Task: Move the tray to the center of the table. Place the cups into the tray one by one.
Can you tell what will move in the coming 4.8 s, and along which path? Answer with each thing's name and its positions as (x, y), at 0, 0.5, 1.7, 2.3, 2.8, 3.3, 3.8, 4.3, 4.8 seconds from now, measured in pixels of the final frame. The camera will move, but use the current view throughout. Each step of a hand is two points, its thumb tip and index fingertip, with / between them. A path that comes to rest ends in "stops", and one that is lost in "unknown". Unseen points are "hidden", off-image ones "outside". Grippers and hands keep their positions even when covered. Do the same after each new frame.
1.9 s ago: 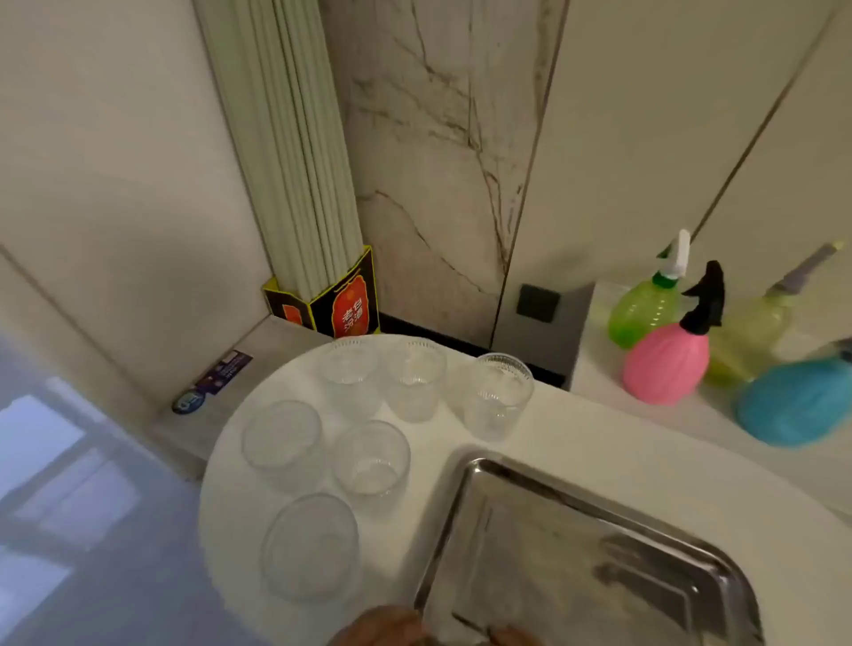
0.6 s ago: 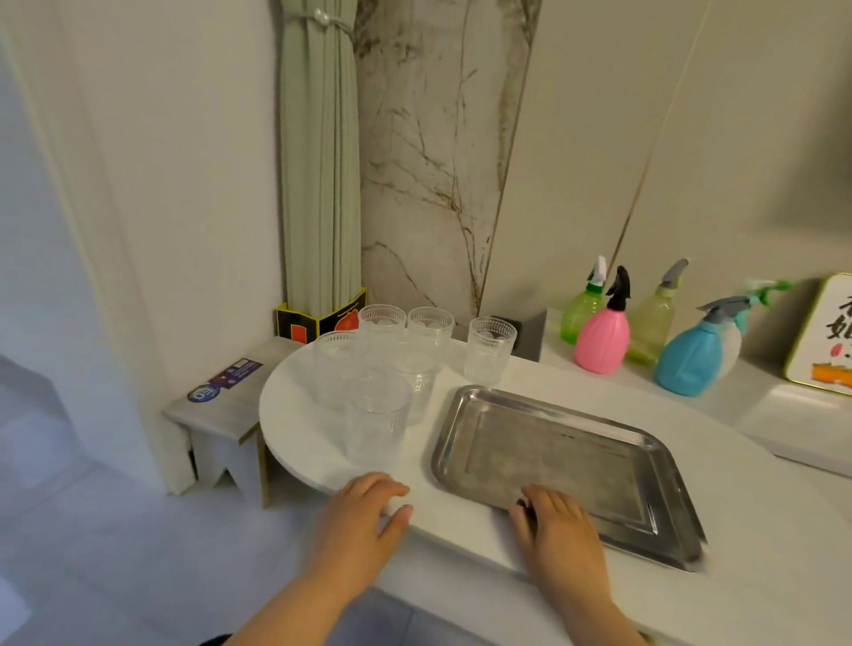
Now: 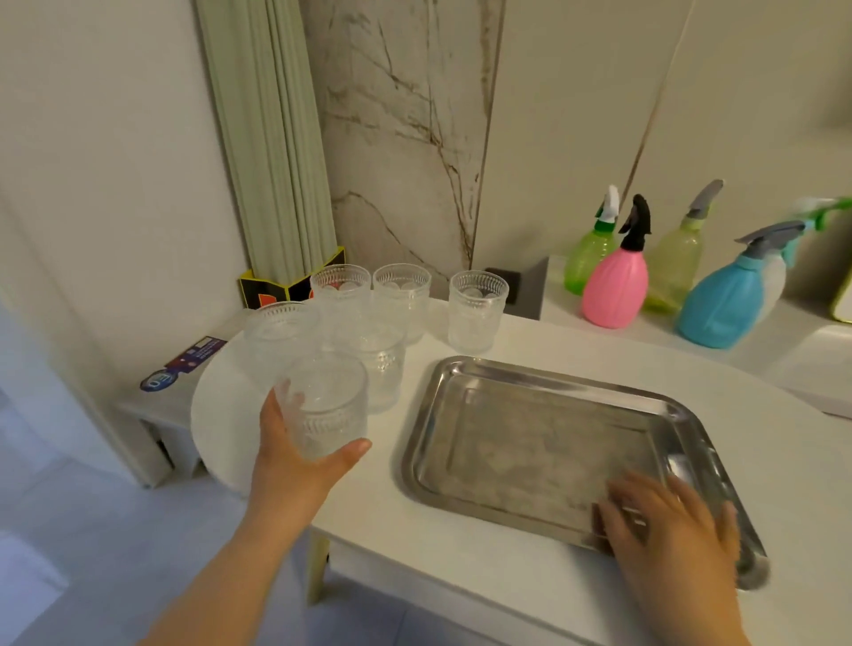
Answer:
clear embossed glass cup: (326, 410) (364, 394) (633, 388) stops
clear embossed glass cup: (374, 362) (374, 362) (374, 362) (374, 362) (372, 358) (429, 336) (542, 382) (548, 374) (550, 378)
left hand: (365, 443)/(290, 376) (403, 427)/(344, 357) (658, 412)/(594, 345) (357, 371)/(346, 353) (399, 350)/(329, 310) (459, 332)/(395, 281) (575, 378)/(509, 321) (576, 374)/(512, 315) (466, 304)/(438, 271)
right hand: (596, 517)/(600, 493) (685, 509)/(679, 482) (662, 503)/(660, 469) (547, 547)/(551, 531) (541, 561)/(551, 532) (598, 515)/(612, 487) (604, 502)/(629, 459) (601, 502)/(616, 469) (549, 544)/(554, 546)

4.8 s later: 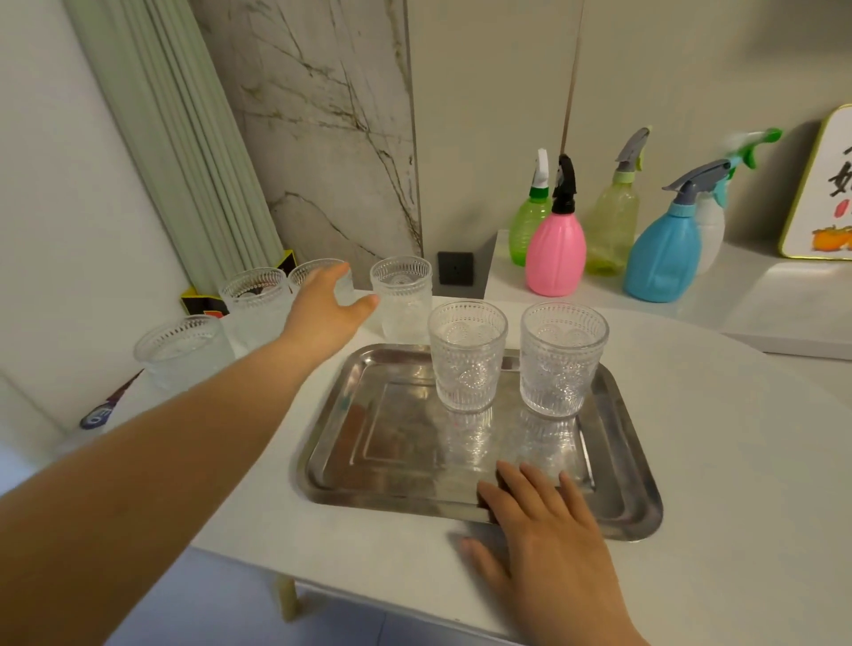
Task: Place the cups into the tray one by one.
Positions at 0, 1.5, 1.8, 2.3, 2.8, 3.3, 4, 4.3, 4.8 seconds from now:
clear embossed glass cup: (402, 296) (341, 324) (371, 387) (392, 371) (391, 360) stops
clear embossed glass cup: (186, 352) (186, 352) (186, 352) (186, 352) (186, 352) (186, 352) (194, 363) (363, 358) (569, 418)
left hand: (375, 289)/(346, 257) (339, 286)/(278, 231) (382, 373)/(329, 302) (413, 351)/(360, 296) (356, 339)/(310, 295) (197, 366)/(85, 352) (234, 355)/(149, 340) (397, 386)/(331, 311) (606, 448)/(538, 360)
right hand: (462, 535)/(482, 533) (504, 511)/(512, 464) (558, 485)/(579, 438) (554, 481)/(574, 432) (524, 489)/(543, 441) (515, 500)/(535, 453) (521, 493)/(541, 448) (571, 466)/(599, 426) (652, 445)/(640, 416)

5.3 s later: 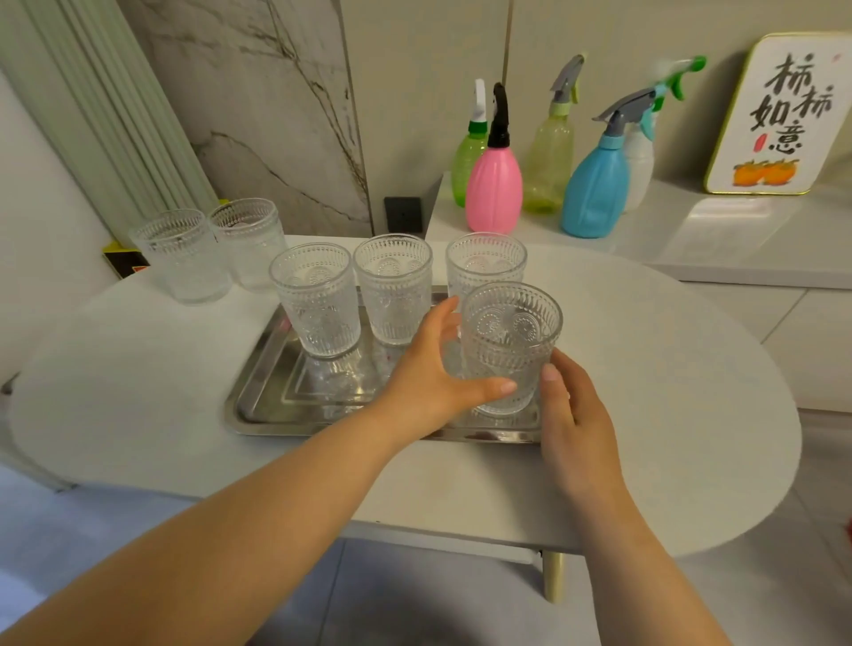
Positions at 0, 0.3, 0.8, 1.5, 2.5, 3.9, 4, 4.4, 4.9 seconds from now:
clear embossed glass cup: (319, 300) (319, 300) (318, 291) (310, 277) stops
clear embossed glass cup: (250, 242) (250, 242) (250, 242) (250, 242) (224, 212) (392, 354) (394, 353) (392, 353) (385, 354)
left hand: (512, 387)/(468, 298) (315, 316)/(284, 297) (340, 314)/(287, 254) (255, 226)/(222, 181) (258, 195)/(192, 138) (430, 359)/(393, 264) (434, 357)/(399, 262) (419, 353)/(375, 254) (158, 288)/(132, 277)
right hand: (543, 362)/(542, 337) (531, 369)/(536, 339) (522, 376)/(517, 338) (477, 390)/(489, 360) (393, 400)/(410, 358) (493, 496)/(496, 440) (494, 490)/(496, 436) (464, 445)/(466, 406) (236, 520)/(272, 448)

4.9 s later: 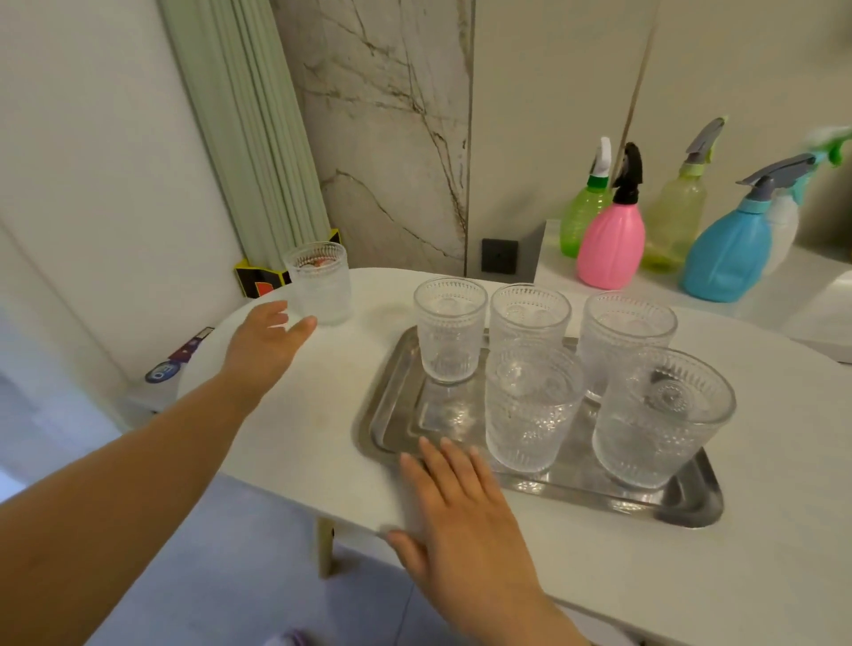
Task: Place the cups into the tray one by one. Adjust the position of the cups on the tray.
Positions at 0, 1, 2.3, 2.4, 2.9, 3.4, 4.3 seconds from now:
clear embossed glass cup: (659, 417) (659, 417) (659, 417) (659, 417) (630, 417) (613, 415) (613, 421)
clear embossed glass cup: (321, 282) (306, 273) (425, 390) stops
left hand: (314, 313)/(289, 300) (331, 254)/(298, 233) (420, 473)/(366, 372) (417, 474)/(367, 371) (424, 471)/(370, 376) (426, 466)/(380, 381) (425, 470)/(385, 380)
right hand: (374, 548)/(404, 480) (399, 497)/(413, 449) (741, 451)/(817, 417) (727, 432)/(758, 393) (612, 442)/(668, 377) (587, 439)/(649, 374) (625, 353)/(638, 309)

